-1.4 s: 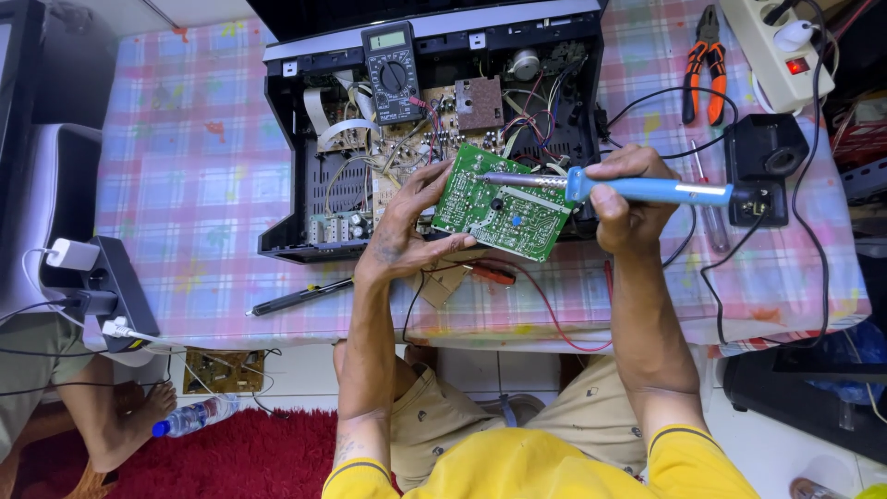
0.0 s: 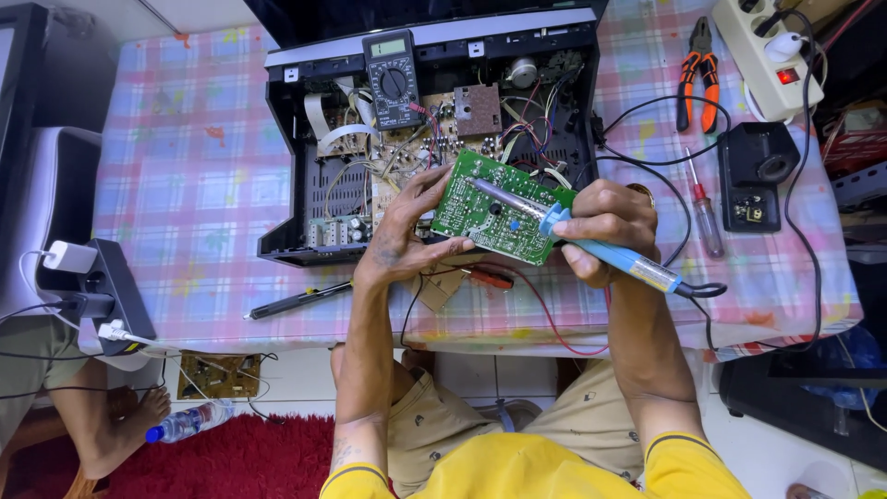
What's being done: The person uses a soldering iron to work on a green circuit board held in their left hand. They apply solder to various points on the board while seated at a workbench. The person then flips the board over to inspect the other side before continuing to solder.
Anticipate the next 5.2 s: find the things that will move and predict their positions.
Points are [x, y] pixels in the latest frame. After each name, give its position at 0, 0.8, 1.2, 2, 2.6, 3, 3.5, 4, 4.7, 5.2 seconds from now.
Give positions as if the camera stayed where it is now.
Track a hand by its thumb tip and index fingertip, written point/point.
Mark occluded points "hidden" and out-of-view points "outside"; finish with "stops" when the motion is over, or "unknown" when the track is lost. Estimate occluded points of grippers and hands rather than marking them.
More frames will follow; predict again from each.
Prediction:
blue soldering iron: [579, 236] [569, 238] [587, 230] [606, 190] [611, 192] [610, 200] [560, 249] [552, 255] [662, 235] outside
right hand: [567, 235]/[560, 232] [562, 246]/[552, 236] [574, 237]/[568, 226] [611, 192]/[607, 183] [609, 195]/[611, 186] [610, 203]/[611, 192] [544, 262]/[549, 244] [538, 267]/[539, 250] [655, 251]/[663, 223] outside

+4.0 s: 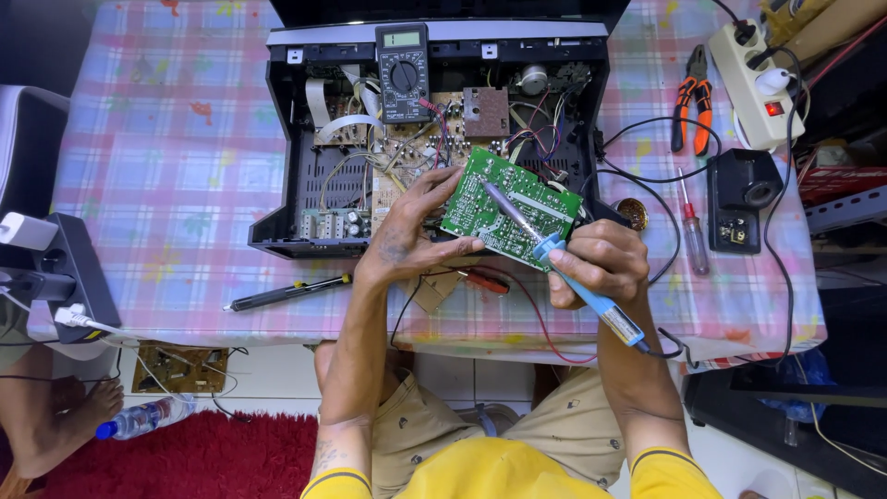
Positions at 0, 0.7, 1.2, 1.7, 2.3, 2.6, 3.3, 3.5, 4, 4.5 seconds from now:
blue soldering iron: [563, 263] [669, 251] [877, 312] [860, 272] [818, 239] [659, 235] [619, 187] [617, 191] [611, 209] [611, 205]
right hand: [548, 274]/[550, 258] [662, 266]/[670, 239] outside [846, 272]/[872, 264] [822, 247]/[832, 228] [637, 244]/[661, 222] [624, 177]/[614, 177] [622, 183]/[613, 182] [611, 208]/[611, 199] [616, 209]/[614, 198]

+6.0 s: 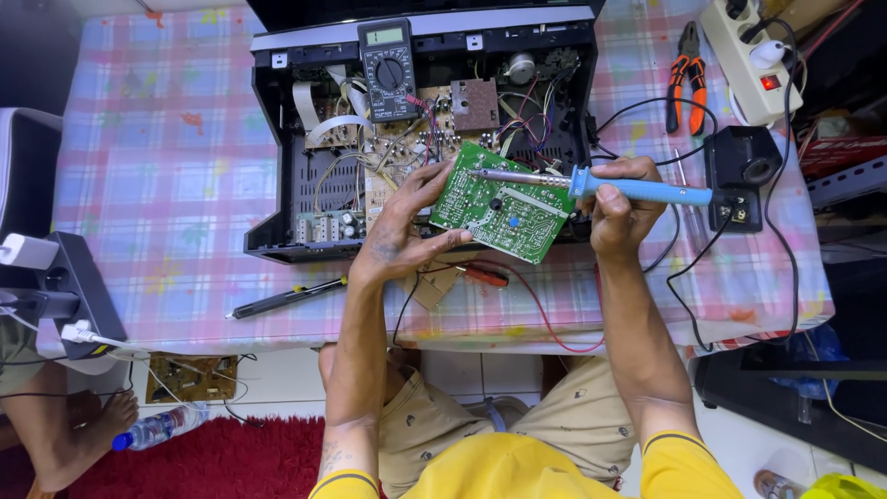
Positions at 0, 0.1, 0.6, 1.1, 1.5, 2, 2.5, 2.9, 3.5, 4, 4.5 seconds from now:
blue soldering iron: [600, 186] [599, 184] [597, 186] [593, 211] [590, 213] [591, 216] [590, 219] [588, 219] [621, 171] [614, 190] [596, 231]
right hand: [604, 183]/[597, 177] [605, 181]/[598, 176] [603, 184]/[597, 178] [594, 215]/[596, 201] [587, 218]/[592, 206] [584, 222]/[589, 210] [585, 221]/[587, 212] [584, 223]/[588, 212] [633, 160]/[623, 162] [619, 184]/[613, 182] [584, 237]/[589, 224]

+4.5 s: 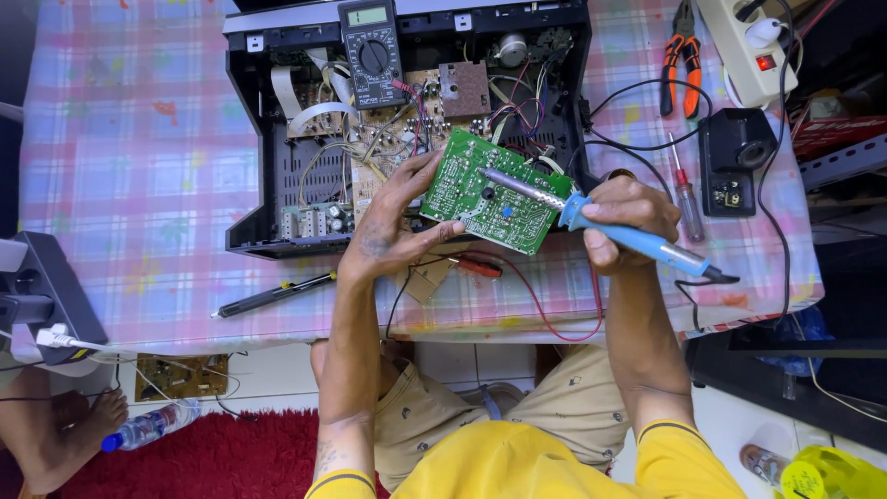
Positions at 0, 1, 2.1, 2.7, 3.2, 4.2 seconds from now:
blue soldering iron: [593, 219] [602, 218] [574, 227] [649, 246] [792, 228] outside
right hand: [582, 225]/[586, 213] [586, 225]/[588, 209] [567, 228]/[569, 217] [651, 264]/[667, 240] [815, 226]/[812, 212] [871, 266]/[876, 254]

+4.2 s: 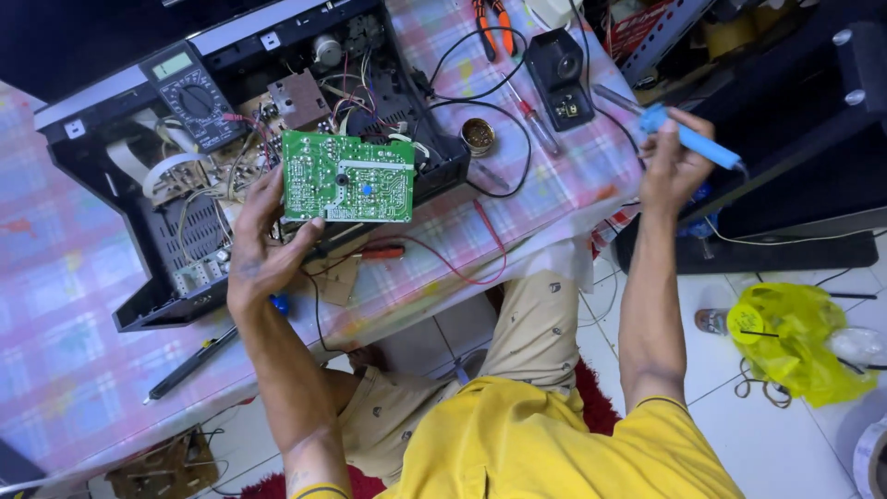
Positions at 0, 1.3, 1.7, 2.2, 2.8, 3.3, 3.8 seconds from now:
blue soldering iron: [668, 126] [588, 108] stops
left hand: [322, 222]/[288, 161] [311, 225]/[281, 167] [301, 226]/[281, 174] [273, 214]/[278, 174] [278, 206]/[278, 168] [283, 201]/[275, 163] [295, 219]/[280, 184]
right hand: [671, 121]/[672, 110] [567, 123]/[597, 103] [490, 215]/[496, 207] [377, 306]/[381, 274] [331, 300]/[329, 267] [328, 297]/[333, 271] [374, 261]/[385, 187]

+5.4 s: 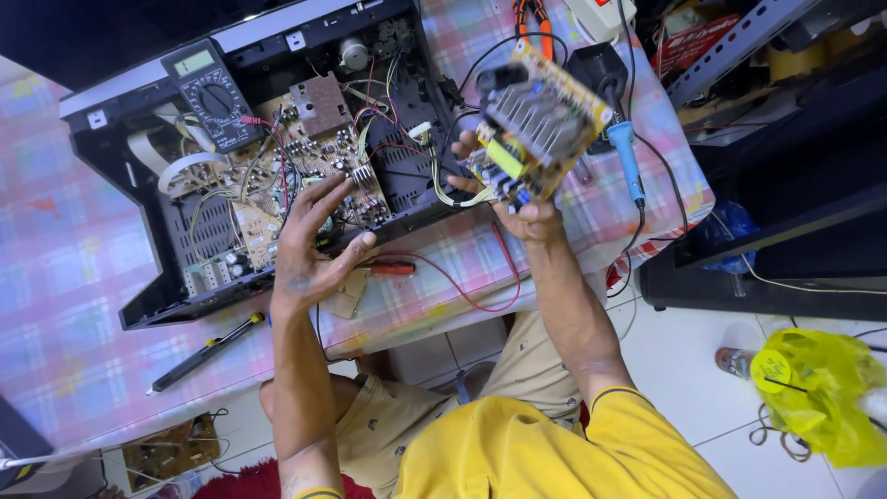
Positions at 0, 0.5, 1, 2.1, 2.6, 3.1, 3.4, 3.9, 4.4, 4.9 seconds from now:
green circuit board: [538, 125] [511, 195] [550, 143] [549, 138] [570, 133] [556, 147] [472, 261] [408, 229] [386, 186] [445, 191]
left hand: [372, 237]/[351, 182] [538, 282]/[488, 170] [541, 305]/[526, 257] [482, 301]/[484, 280] [478, 272]/[475, 268] [488, 257]/[486, 243] [434, 326]/[446, 202] [340, 227]/[360, 193] [306, 214]/[330, 182] [457, 253]/[428, 230]
right hand: [541, 221]/[491, 124] [546, 190]/[476, 135] [595, 141]/[516, 112] [603, 165]/[530, 101] [616, 164]/[532, 111] [598, 187]/[546, 125] [479, 263]/[497, 195] [413, 281]/[464, 203] [441, 229]/[475, 163] [486, 165]/[482, 131]

